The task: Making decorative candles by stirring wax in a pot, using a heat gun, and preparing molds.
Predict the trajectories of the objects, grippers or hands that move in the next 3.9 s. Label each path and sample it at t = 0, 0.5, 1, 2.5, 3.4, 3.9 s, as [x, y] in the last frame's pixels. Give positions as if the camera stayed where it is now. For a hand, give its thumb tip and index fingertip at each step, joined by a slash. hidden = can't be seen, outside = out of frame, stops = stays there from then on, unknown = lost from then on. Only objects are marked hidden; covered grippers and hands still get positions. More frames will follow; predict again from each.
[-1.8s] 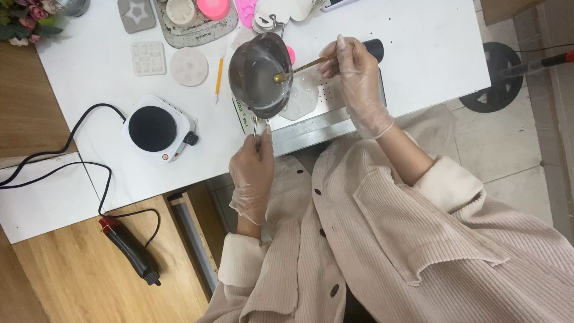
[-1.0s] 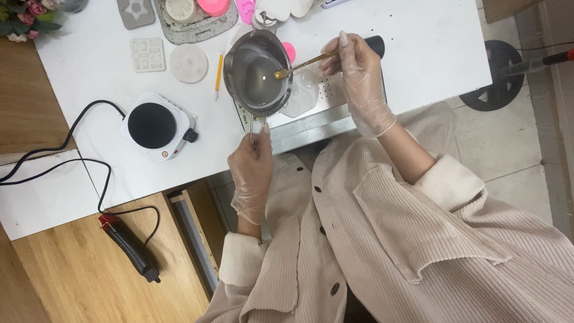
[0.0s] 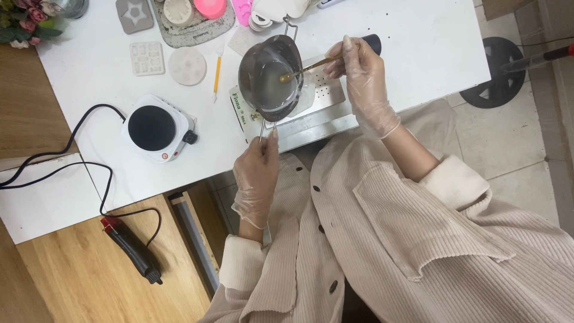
steel melting pot with wire handle: [270, 78] [271, 78] [272, 78] [260, 87] [269, 85] [265, 84]

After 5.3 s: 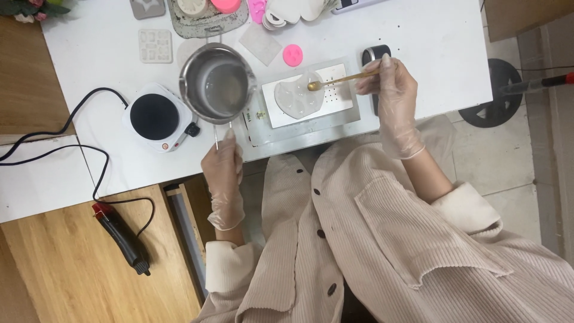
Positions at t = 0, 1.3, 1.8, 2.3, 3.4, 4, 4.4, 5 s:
steel melting pot with wire handle: [217, 83] [133, 117] [132, 116] [134, 114] [132, 115] [133, 119] [131, 124] [131, 124]
long gold spoon: [343, 80] [327, 93] [323, 96] [324, 97] [324, 92] [326, 88] [243, 104] [142, 135]
left hand: [231, 131]/[238, 151] [163, 145]/[175, 158] [164, 142]/[176, 156] [166, 142]/[178, 151] [165, 143]/[179, 152] [166, 152]/[176, 154] [174, 158]/[189, 158] [181, 156]/[196, 156]
right hand: [387, 57]/[367, 73] [351, 81]/[347, 87] [343, 86]/[341, 90] [343, 89]/[341, 95] [339, 87]/[340, 92] [357, 76]/[350, 83] [283, 84]/[274, 97] [150, 138]/[156, 140]

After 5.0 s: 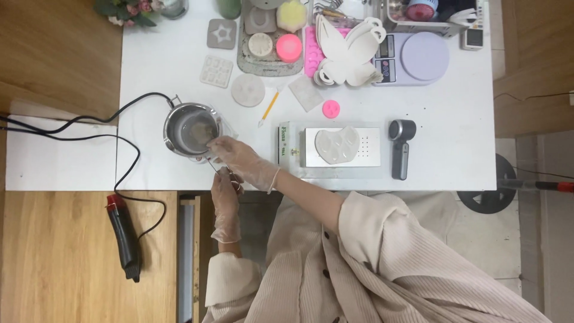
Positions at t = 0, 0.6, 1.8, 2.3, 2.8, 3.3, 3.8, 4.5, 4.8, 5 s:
black handheld mini fan: [401, 142] [401, 142] [401, 142] [401, 142] [401, 142] [401, 142] [407, 129] [434, 115] [407, 127] [421, 128]
left hand: [222, 169]/[234, 172] [224, 178]/[222, 187] [307, 157]/[289, 155] [349, 208]/[325, 182] unknown
right hand: [212, 146]/[211, 149] [351, 229]/[326, 218] [499, 194]/[467, 204] [481, 151]/[461, 159] [402, 138]/[413, 114] [409, 133]/[429, 122] [398, 144]/[408, 146] [417, 140]/[432, 123] [396, 144]/[410, 130] [400, 147]/[411, 136]

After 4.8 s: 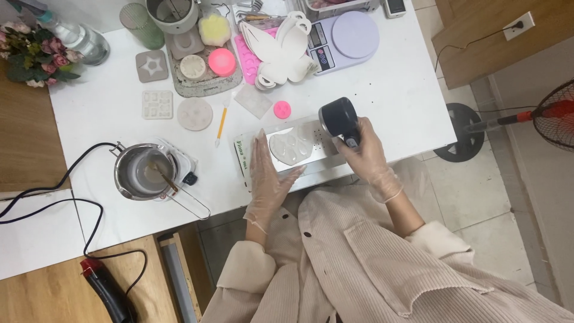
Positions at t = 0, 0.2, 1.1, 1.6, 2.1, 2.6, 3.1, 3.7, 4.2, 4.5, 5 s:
black handheld mini fan: [341, 121] [349, 124] [458, 217] [485, 223] [484, 182] [427, 173] [409, 170] [407, 157] [404, 165] [373, 181] [362, 185]
right hand: [336, 139]/[346, 123] [340, 142]/[348, 128] [363, 162]/[385, 128] [370, 152]/[382, 111] [361, 142]/[378, 111] [351, 151]/[364, 114] [348, 153]/[358, 117] [352, 149]/[363, 118] [344, 152]/[352, 118] [348, 165]/[355, 134] [354, 163]/[357, 130]

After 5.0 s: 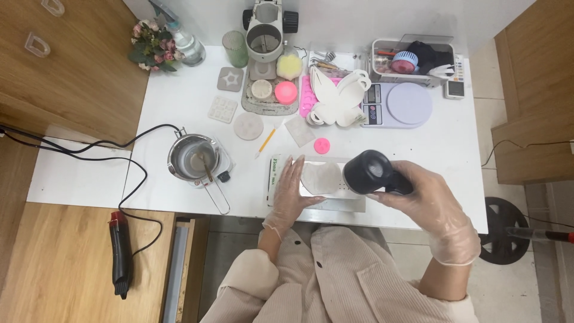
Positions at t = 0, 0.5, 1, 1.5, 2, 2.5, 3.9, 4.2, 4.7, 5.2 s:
black handheld mini fan: [373, 173] [376, 163] [385, 164] [384, 162] [375, 161] [374, 164] [368, 181] [362, 177] [350, 174] [347, 165]
left hand: [324, 201]/[302, 157] [323, 203]/[298, 158] [236, 199]/[240, 196] [219, 181]/[231, 174] [230, 177]/[227, 181] [229, 176]/[222, 180] [273, 196]/[258, 184] [306, 211]/[267, 170] [308, 205]/[276, 152] [305, 197]/[287, 147]
right hand: [376, 196]/[387, 170] [375, 188]/[384, 164] [379, 186]/[389, 165] [379, 187]/[390, 165] [371, 184]/[384, 163] [370, 188]/[384, 164] [369, 202]/[381, 182] [363, 202]/[375, 186] [341, 193]/[350, 189] [337, 181]/[341, 176]

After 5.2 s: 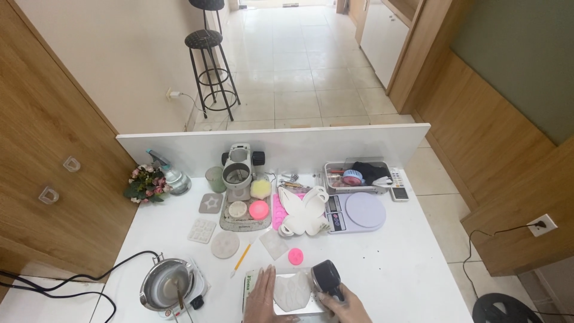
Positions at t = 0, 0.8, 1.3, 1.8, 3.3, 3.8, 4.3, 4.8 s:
black handheld mini fan: [327, 278] [323, 280] [319, 282] [318, 285] [320, 287] stops
right hand: [321, 296]/[325, 291] [323, 301]/[329, 288] [323, 303]/[327, 290] [321, 306]/[325, 291] [322, 307]/[327, 293] stops

